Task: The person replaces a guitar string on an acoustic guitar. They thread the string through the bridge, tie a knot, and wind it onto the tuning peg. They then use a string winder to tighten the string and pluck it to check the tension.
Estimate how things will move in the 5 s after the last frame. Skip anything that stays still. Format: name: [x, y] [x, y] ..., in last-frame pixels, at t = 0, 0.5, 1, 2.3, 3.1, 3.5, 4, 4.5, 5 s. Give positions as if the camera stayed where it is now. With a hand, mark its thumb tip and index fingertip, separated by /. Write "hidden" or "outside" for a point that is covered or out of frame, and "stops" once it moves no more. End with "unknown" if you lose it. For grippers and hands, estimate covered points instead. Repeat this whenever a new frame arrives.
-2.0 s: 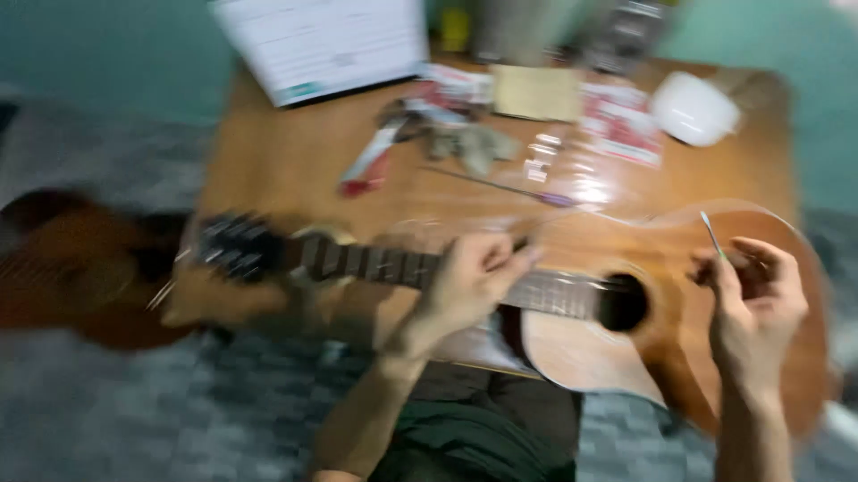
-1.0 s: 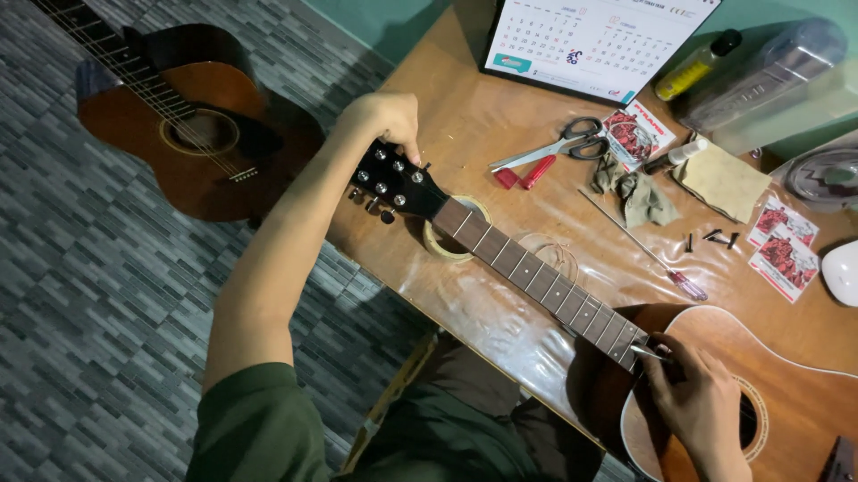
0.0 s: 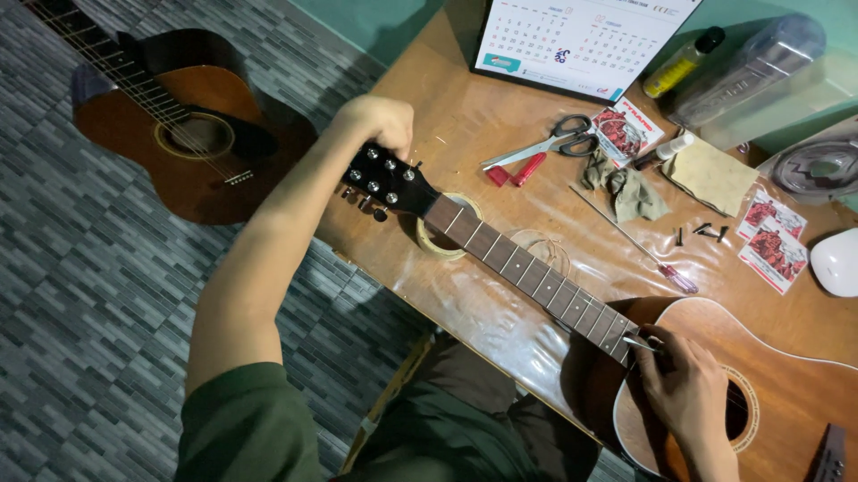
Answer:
left hand: [403, 159]/[399, 154] [405, 153]/[395, 139] [389, 139]/[405, 163] [405, 161]/[403, 162] [409, 163]/[397, 143] [393, 148]/[399, 160] [387, 141]/[403, 164] [394, 150]/[408, 165] [403, 162]/[401, 163]

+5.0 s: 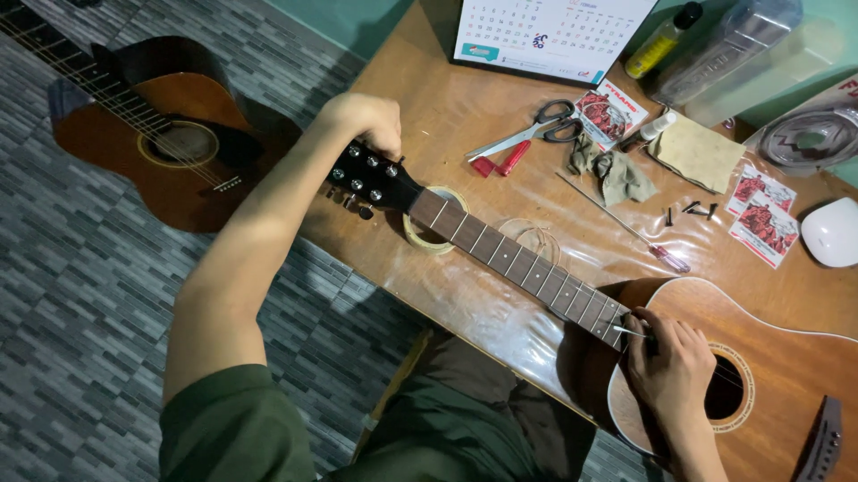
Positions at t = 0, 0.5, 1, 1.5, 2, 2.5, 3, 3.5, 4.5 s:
left hand: [386, 158]/[385, 160] [386, 154]/[390, 161] [384, 143]/[391, 161] [384, 148]/[381, 139] [388, 159]/[387, 150] [396, 156]/[395, 153] [396, 162]/[406, 161] [404, 166]/[405, 164] [409, 161]/[409, 167]

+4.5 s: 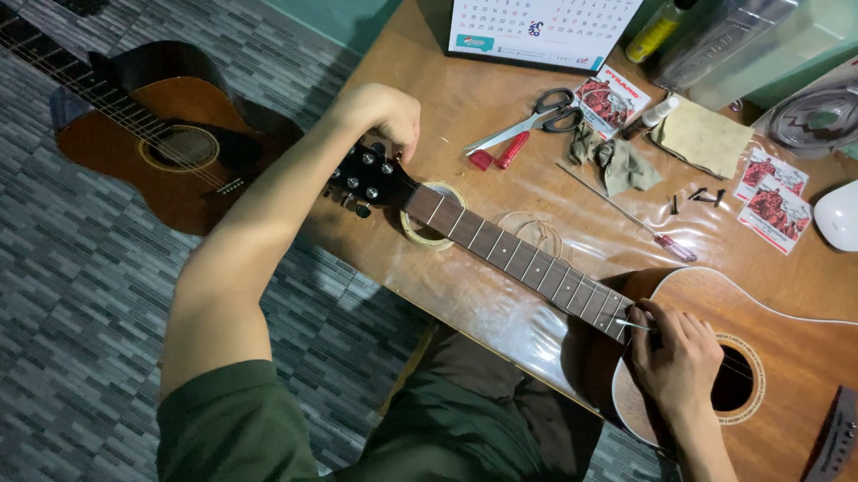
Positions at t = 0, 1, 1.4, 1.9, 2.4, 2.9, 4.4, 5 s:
small green-handled metal tool: [641, 327] [420, 219] [403, 207] [398, 225] [396, 227] hidden hidden hidden
thin guitar string: [497, 226] [510, 231] [501, 223] [494, 219] [492, 219] [485, 197] [478, 213] [479, 214]
left hand: [404, 155]/[404, 162] [409, 156]/[399, 154] [403, 155]/[410, 162] [397, 156]/[414, 158] [401, 161]/[402, 155] [316, 78]/[322, 105] [286, 200]/[305, 212] [285, 200]/[307, 214]
right hand: [637, 309]/[639, 307] [417, 203]/[424, 196] [411, 204]/[420, 191] [402, 244]/[418, 184] [413, 245]/[416, 183] [546, 186]/[548, 188] [392, 152]/[394, 158] [394, 153]/[390, 153]

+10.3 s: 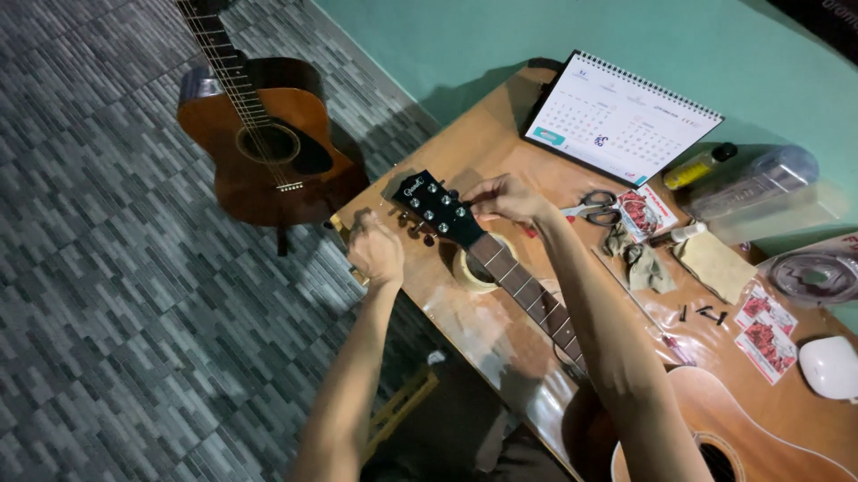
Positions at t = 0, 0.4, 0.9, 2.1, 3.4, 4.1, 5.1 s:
black guitar tuning peg: [466, 204] [468, 204] [469, 204] [469, 204] [470, 205] [470, 204] [482, 219]
left hand: [375, 214]/[371, 219] [375, 215]/[373, 222] [376, 211]/[373, 219] [378, 212]/[376, 221] [380, 212]/[377, 220] [388, 170]/[399, 184] [472, 223]/[474, 217]
right hand: [467, 209]/[462, 200] [474, 204]/[470, 199] [471, 202]/[465, 203] [469, 206]/[467, 208] [470, 206]/[471, 207] [468, 203]/[469, 212] [486, 216]/[482, 222]

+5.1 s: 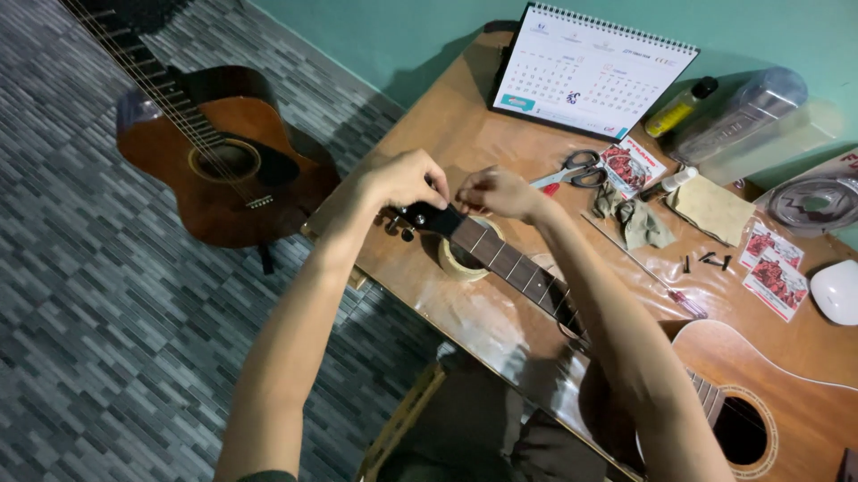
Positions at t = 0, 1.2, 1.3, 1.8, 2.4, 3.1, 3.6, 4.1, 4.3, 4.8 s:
black guitar tuning peg: [459, 202] [442, 192] stops
left hand: [448, 207]/[449, 201] [444, 181]/[443, 179] [443, 181]/[443, 179] [432, 181]/[433, 181] [433, 181]/[435, 182] [424, 164]/[428, 158] [325, 174]/[326, 186] [333, 184]/[326, 188] stops
right hand: [463, 198]/[459, 204] [446, 205]/[444, 204] [453, 197]/[449, 195] [443, 187]/[438, 195] [434, 186]/[444, 196] [439, 187]/[442, 194] [436, 194]/[433, 193] [424, 180]/[420, 176] [417, 178]/[424, 181] [424, 188]/[419, 178]

